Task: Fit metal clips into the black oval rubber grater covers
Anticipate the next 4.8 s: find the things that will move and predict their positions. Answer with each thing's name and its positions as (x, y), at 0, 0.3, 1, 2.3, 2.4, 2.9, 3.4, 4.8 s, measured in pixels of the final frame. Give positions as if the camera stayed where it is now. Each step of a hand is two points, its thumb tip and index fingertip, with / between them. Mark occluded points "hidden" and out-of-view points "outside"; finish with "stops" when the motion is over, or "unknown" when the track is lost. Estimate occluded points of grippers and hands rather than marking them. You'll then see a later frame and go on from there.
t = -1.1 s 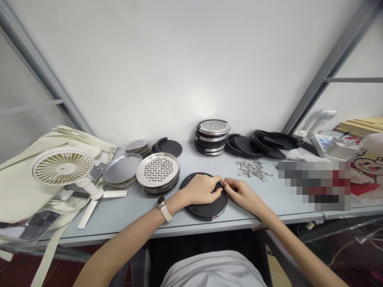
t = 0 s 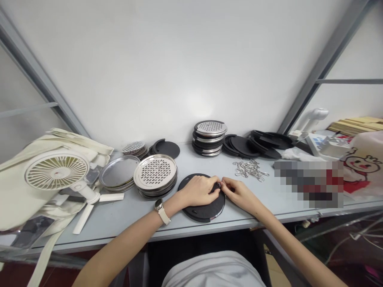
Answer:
right hand: (220, 184)/(227, 193) (220, 184)/(228, 192) (221, 181)/(227, 194) (221, 183)/(228, 191) (220, 182)/(226, 192) (219, 181)/(218, 189) (219, 181)/(218, 190) (219, 182)/(223, 194)

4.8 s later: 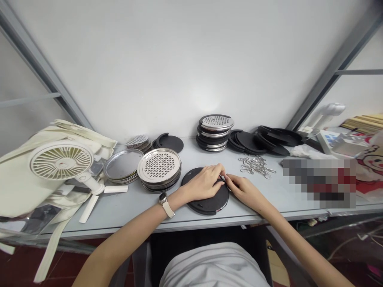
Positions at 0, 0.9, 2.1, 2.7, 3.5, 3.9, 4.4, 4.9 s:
right hand: (224, 178)/(227, 189) (225, 178)/(230, 189) (225, 179)/(233, 189) (225, 179)/(235, 189) (225, 180)/(232, 189) stops

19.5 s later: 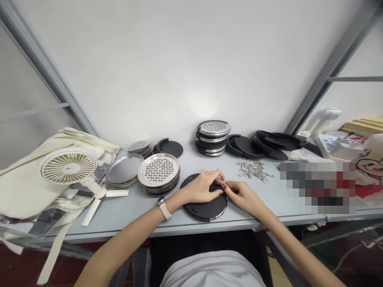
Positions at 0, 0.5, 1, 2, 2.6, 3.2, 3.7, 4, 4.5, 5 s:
left hand: (221, 192)/(225, 183) (221, 192)/(224, 183) (220, 189)/(224, 179) (221, 188)/(228, 176) (220, 190)/(228, 176) (222, 190)/(230, 175) (221, 192)/(231, 176) (221, 191)/(230, 176) stops

